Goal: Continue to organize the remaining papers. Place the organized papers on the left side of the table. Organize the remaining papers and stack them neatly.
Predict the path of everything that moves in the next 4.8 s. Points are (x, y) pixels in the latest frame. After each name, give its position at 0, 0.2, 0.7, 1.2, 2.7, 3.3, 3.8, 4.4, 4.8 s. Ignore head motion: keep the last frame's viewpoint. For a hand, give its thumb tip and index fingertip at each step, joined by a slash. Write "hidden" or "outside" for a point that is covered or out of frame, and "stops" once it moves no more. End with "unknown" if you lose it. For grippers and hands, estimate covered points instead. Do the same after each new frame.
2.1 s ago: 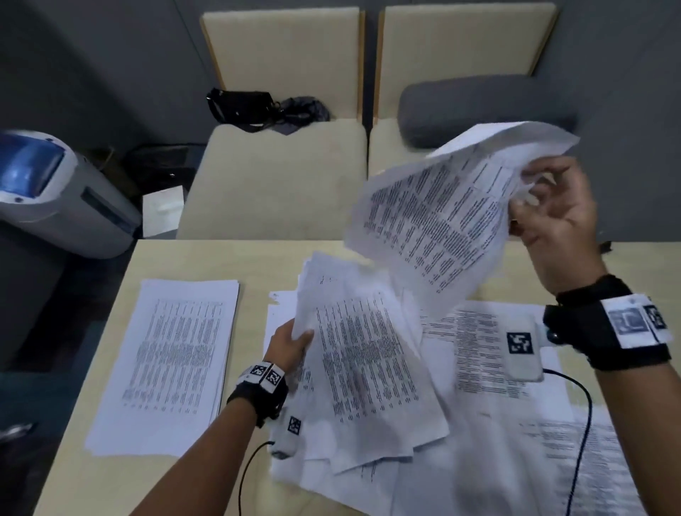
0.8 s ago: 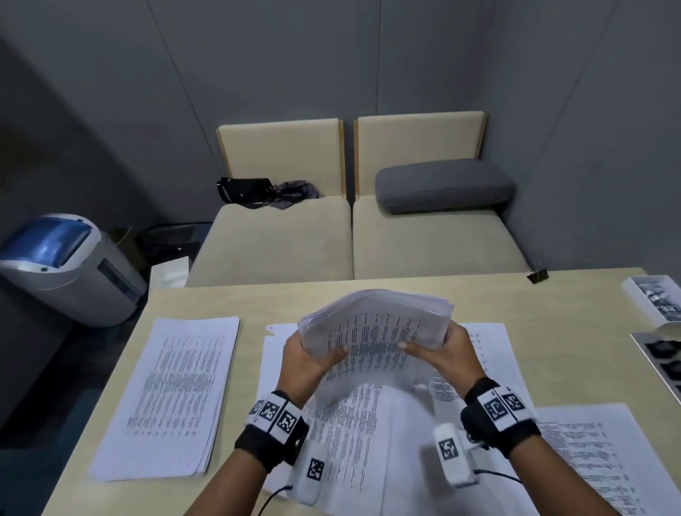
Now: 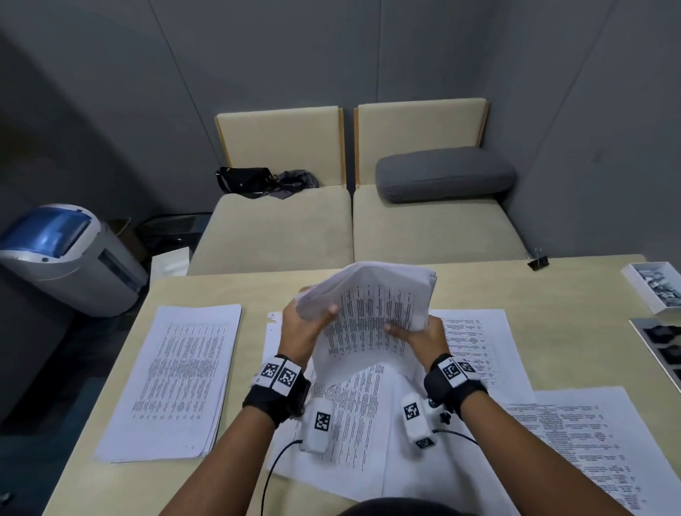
bundle of printed papers: (368, 317) (370, 319) (368, 325) (204, 314) (188, 383) stops
sheaf of printed papers: (349, 431) (349, 431) (349, 431) (349, 431) (435, 397) (479, 424) (482, 432) (395, 397) (383, 342)
printed paper sheet: (591, 447) (591, 447) (591, 447) (591, 447) (591, 447) (609, 382) (565, 259) (472, 383) (563, 357)
printed paper sheet: (479, 346) (479, 346) (479, 346) (479, 346) (479, 346) (479, 346) (479, 346) (479, 346) (541, 277)
left hand: (343, 307)/(333, 296) (340, 332)/(336, 326) (319, 327)/(304, 337) (131, 367)/(133, 370) (389, 394)/(380, 390) (409, 400)/(409, 395) (412, 403)/(413, 402) (341, 390)/(344, 387) (333, 352)/(335, 338)
right hand: (384, 329)/(393, 317) (386, 325)/(399, 304) (392, 285)/(403, 273) (350, 305)/(352, 283) (587, 439)/(637, 424) (642, 345)/(649, 338) (655, 230)/(656, 227) (522, 363)/(530, 356) (586, 313)/(585, 285)

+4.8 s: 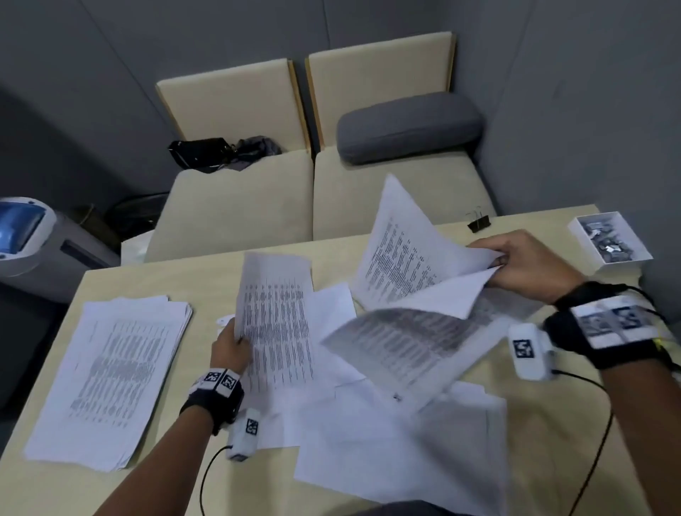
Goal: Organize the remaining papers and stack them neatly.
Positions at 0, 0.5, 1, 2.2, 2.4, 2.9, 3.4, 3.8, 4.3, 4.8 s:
sheaf of printed papers: (277, 330) (300, 355) (231, 358) (105, 327) (150, 362) (223, 323) (207, 387) (227, 388) (232, 383) (244, 362)
white paper sheet: (335, 325) (335, 325) (335, 325) (335, 325) (335, 325) (335, 325) (335, 325) (266, 336) (202, 274) (239, 343)
left hand: (241, 340)/(247, 325) (283, 317)/(291, 308) (256, 342)/(251, 321) (141, 279)/(179, 271) (199, 316)/(206, 294) (209, 329)/(219, 326) (190, 374)/(189, 378) (206, 374)/(214, 363) (221, 369)/(220, 371) (218, 326)/(253, 338)
right hand: (460, 292)/(453, 262) (363, 257)/(368, 230) (279, 271)/(319, 257) (267, 270)/(265, 260) (270, 309)/(275, 282) (321, 329)/(319, 316) (359, 347)/(393, 327) (341, 362)/(364, 350) (352, 266)/(357, 265) (312, 411)/(290, 413)

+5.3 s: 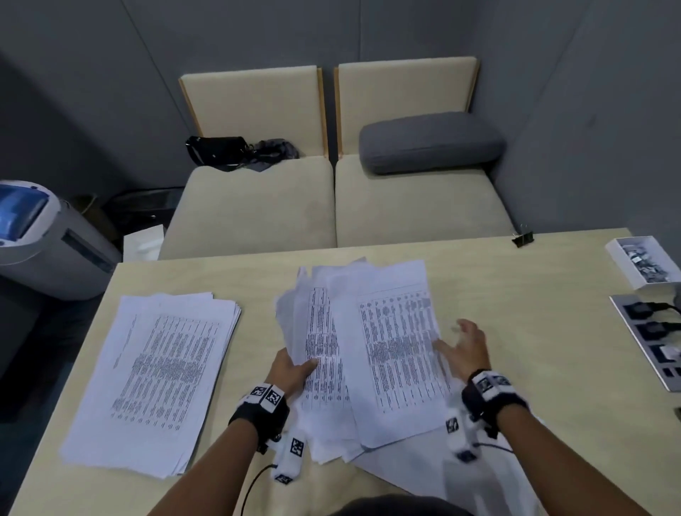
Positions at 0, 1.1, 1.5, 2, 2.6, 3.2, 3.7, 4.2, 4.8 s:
sheaf of printed papers: (362, 356) (372, 301) (373, 291) (312, 331) (320, 390) (361, 376) (363, 377) (378, 285) (374, 305)
loose white paper sheets: (447, 468) (447, 468) (447, 468) (447, 468) (473, 477) (454, 424) hidden hidden hidden
left hand: (318, 359)/(311, 359) (346, 298)/(339, 272) (349, 301)/(342, 292) (275, 328)/(271, 335) (283, 378)/(275, 387) (337, 354)/(337, 352) (335, 354)/(329, 351) (343, 283)/(342, 272) (349, 312)/(348, 277)
right hand: (432, 342)/(453, 323) (395, 291)/(406, 265) (386, 316)/(392, 298) (426, 419)/(436, 368) (435, 415)/(450, 375) (383, 359)/(385, 341) (360, 388)/(354, 370) (412, 275)/(419, 257) (392, 319)/(401, 296)

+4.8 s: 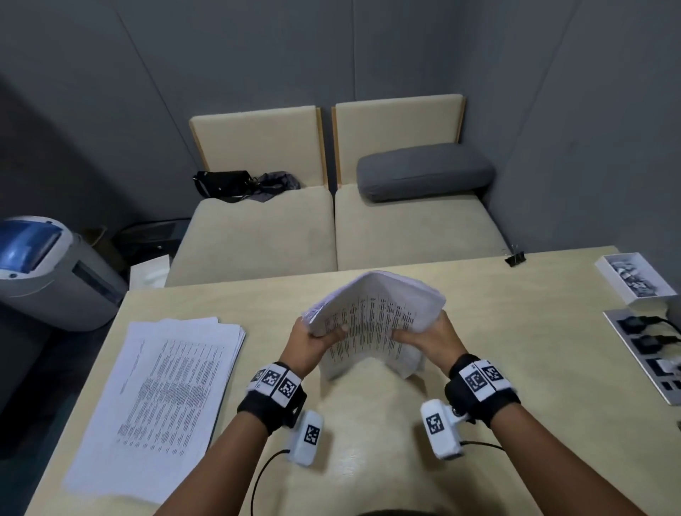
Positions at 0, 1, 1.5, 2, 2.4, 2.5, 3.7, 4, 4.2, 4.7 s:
thick stack of printed papers: hidden (112, 365) (112, 365) (172, 389) (199, 411) (207, 414) (387, 415) (432, 394) (469, 342) (425, 363)
sheaf of printed papers: (372, 321) (190, 384) (185, 395) hidden hidden hidden hidden hidden hidden hidden
left hand: (349, 328)/(346, 296) (144, 377)/(142, 383) (120, 382)/(98, 391) (176, 396)/(168, 395) (193, 418)/(180, 396) (198, 418)/(186, 395) (362, 419)/(337, 415) (393, 406)/(381, 393) (406, 369)/(395, 351) (353, 351)/(346, 328)
right hand: (390, 336)/(397, 312) (279, 390)/(276, 380) (232, 395)/(244, 379) (239, 400)/(248, 384) (274, 419)/(277, 400) (280, 422)/(283, 405) (425, 421)/(416, 408) (468, 394)/(466, 368) (476, 354)/(463, 320) (435, 346)/(438, 321)

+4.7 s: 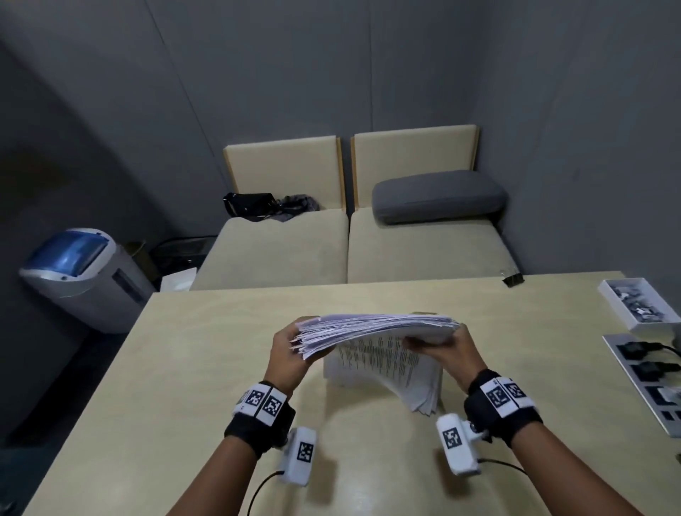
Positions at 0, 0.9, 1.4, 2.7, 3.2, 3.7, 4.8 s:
thick stack of printed papers: (378, 351) (371, 337) (385, 336) (368, 324) (382, 323) (379, 310) (383, 332)
left hand: (330, 347)/(325, 326) (351, 357)/(346, 332) (363, 358)/(355, 353) (357, 322)/(351, 299) (348, 335)/(336, 310) (331, 328)/(325, 307) (314, 318)/(320, 328)
right hand: (402, 345)/(410, 324) (396, 354)/(403, 342) (395, 370)/(405, 355) (365, 326)/(355, 267) (386, 278)/(390, 272) (440, 315)/(448, 297) (450, 318)/(448, 322)

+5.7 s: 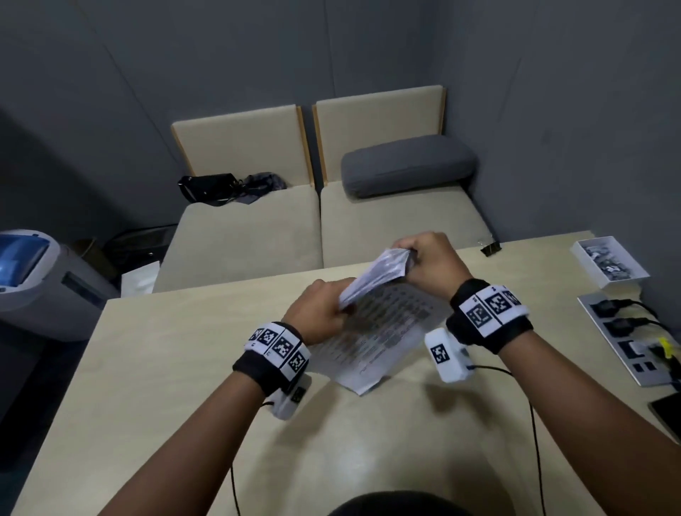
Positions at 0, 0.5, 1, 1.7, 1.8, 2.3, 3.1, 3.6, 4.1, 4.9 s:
thick stack of printed papers: (378, 325) (360, 276) (377, 324) (382, 390) (384, 396) (390, 400) (366, 255) (368, 284) stops
left hand: (357, 319)/(362, 299) (322, 275)/(320, 263) (341, 332)/(334, 313) (346, 336)/(331, 340) (346, 328)/(335, 325) (357, 327)/(357, 319) (331, 227)/(326, 216) (317, 239)/(322, 254) (308, 236)/(312, 249) (333, 292)/(319, 262)
right hand: (385, 273)/(387, 267) (389, 293)/(395, 269) (393, 336)/(400, 321) (392, 374)/(415, 358) (392, 380)/(414, 368) (435, 296)/(444, 294) (393, 254)/(402, 238) (389, 275)/(396, 260) (389, 273)/(395, 260) (388, 259)/(397, 258)

